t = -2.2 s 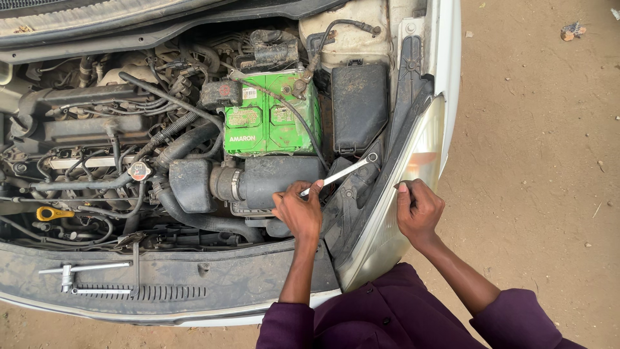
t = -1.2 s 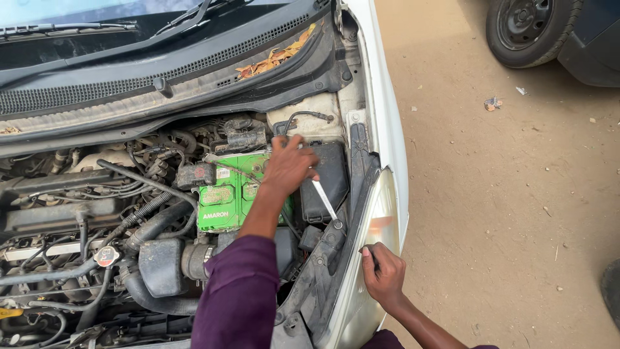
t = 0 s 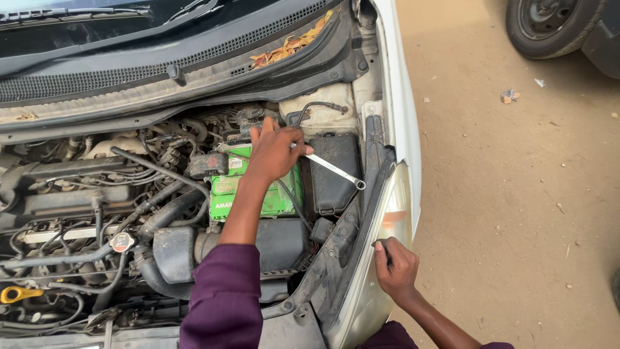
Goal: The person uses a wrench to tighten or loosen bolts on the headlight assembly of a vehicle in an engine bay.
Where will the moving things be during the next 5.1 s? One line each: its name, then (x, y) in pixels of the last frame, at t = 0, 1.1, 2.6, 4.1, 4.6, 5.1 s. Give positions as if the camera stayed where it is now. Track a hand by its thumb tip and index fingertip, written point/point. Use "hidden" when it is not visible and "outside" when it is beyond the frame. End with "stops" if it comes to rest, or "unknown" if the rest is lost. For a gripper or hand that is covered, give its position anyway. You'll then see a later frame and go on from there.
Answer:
silver ring wrench: (322, 162) (311, 228) (339, 172) (309, 229) (312, 197) (350, 169)
left hand: (310, 150)/(298, 148) (302, 232)/(293, 237) (341, 172)/(336, 152) (311, 227)/(292, 234) (315, 196)/(294, 187) (350, 177)/(352, 155)

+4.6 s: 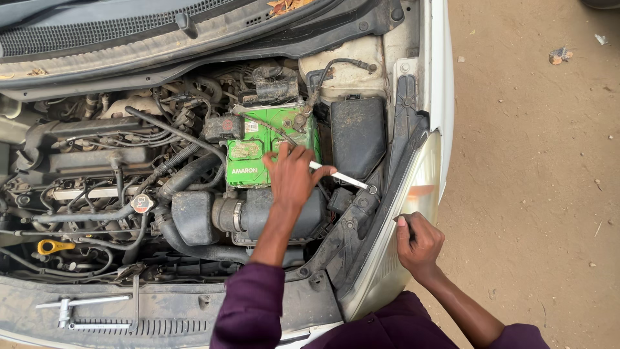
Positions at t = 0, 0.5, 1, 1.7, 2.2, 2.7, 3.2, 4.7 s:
silver ring wrench: (331, 173) (374, 145) (371, 144) (371, 147) (354, 151) (358, 147) (358, 148) (350, 143)
left hand: (334, 172)/(312, 162) (373, 153)/(377, 129) (374, 157)/(374, 130) (377, 158)/(364, 126) (355, 161)/(349, 132) (356, 160)/(347, 129) (358, 153)/(348, 127) (368, 191)/(348, 164)
right hand: (400, 218)/(399, 224) (398, 219)/(398, 224) (397, 217)/(396, 222) (397, 218)/(397, 224) (360, 292)/(357, 303) (407, 221)/(411, 230) (407, 219)/(412, 230) (407, 214)/(413, 226)

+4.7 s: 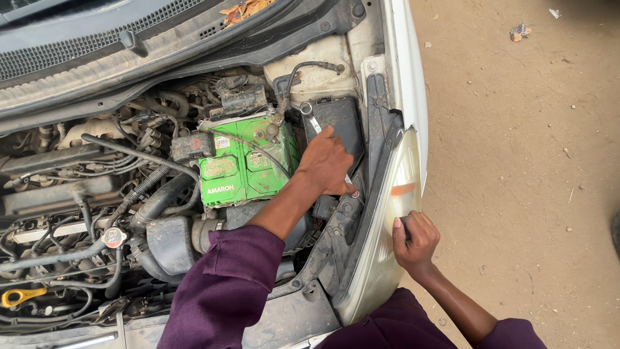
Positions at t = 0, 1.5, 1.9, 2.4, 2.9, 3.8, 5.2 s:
silver ring wrench: (330, 149) (311, 219) (309, 217) (343, 159) (351, 158) (313, 190) (362, 154)
left hand: (354, 198)/(331, 172) (339, 204)/(330, 208) (339, 202)/(328, 209) (353, 189)/(344, 173) (360, 204)/(346, 175) (358, 203)/(325, 198) (362, 207)/(356, 171)
right hand: (397, 219)/(403, 230) (397, 221)/(406, 236) (395, 222)/(406, 236) (403, 234)/(412, 248) (404, 235)/(413, 248) (400, 227)/(408, 238) (406, 235)/(415, 246)

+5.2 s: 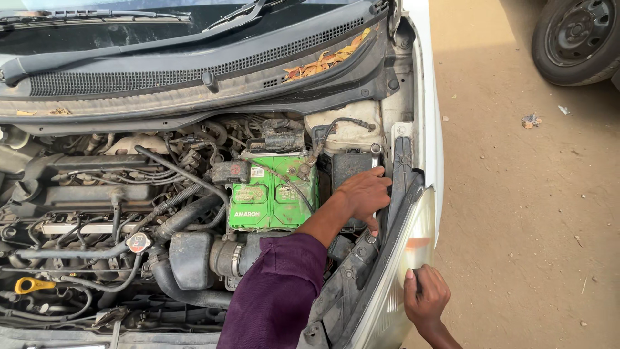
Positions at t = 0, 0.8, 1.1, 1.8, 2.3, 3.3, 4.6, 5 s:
silver ring wrench: (374, 192) (369, 196) (368, 195) (365, 193) (364, 190) (343, 179) (364, 187) (361, 189)
left hand: (370, 240)/(367, 207) (369, 241)/(364, 210) (367, 246)/(362, 222) (366, 242)/(362, 217) (364, 240)/(359, 216) (377, 216)/(354, 200) (363, 234)/(359, 211) (364, 238)/(357, 213)

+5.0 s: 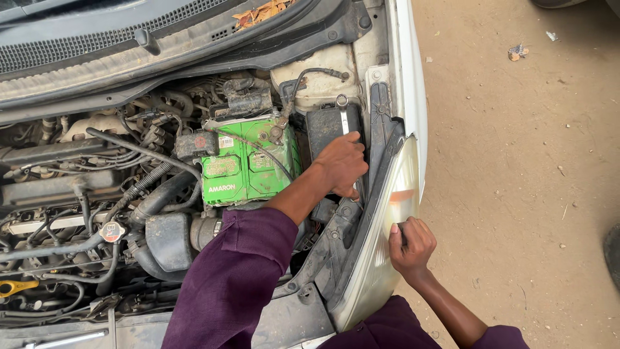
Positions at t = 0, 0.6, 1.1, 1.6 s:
silver ring wrench: (349, 148) (350, 137) (313, 198) (309, 202)
left hand: (353, 201)/(345, 175) (363, 193)/(347, 163) (362, 202)/(334, 204) (359, 200)/(334, 206)

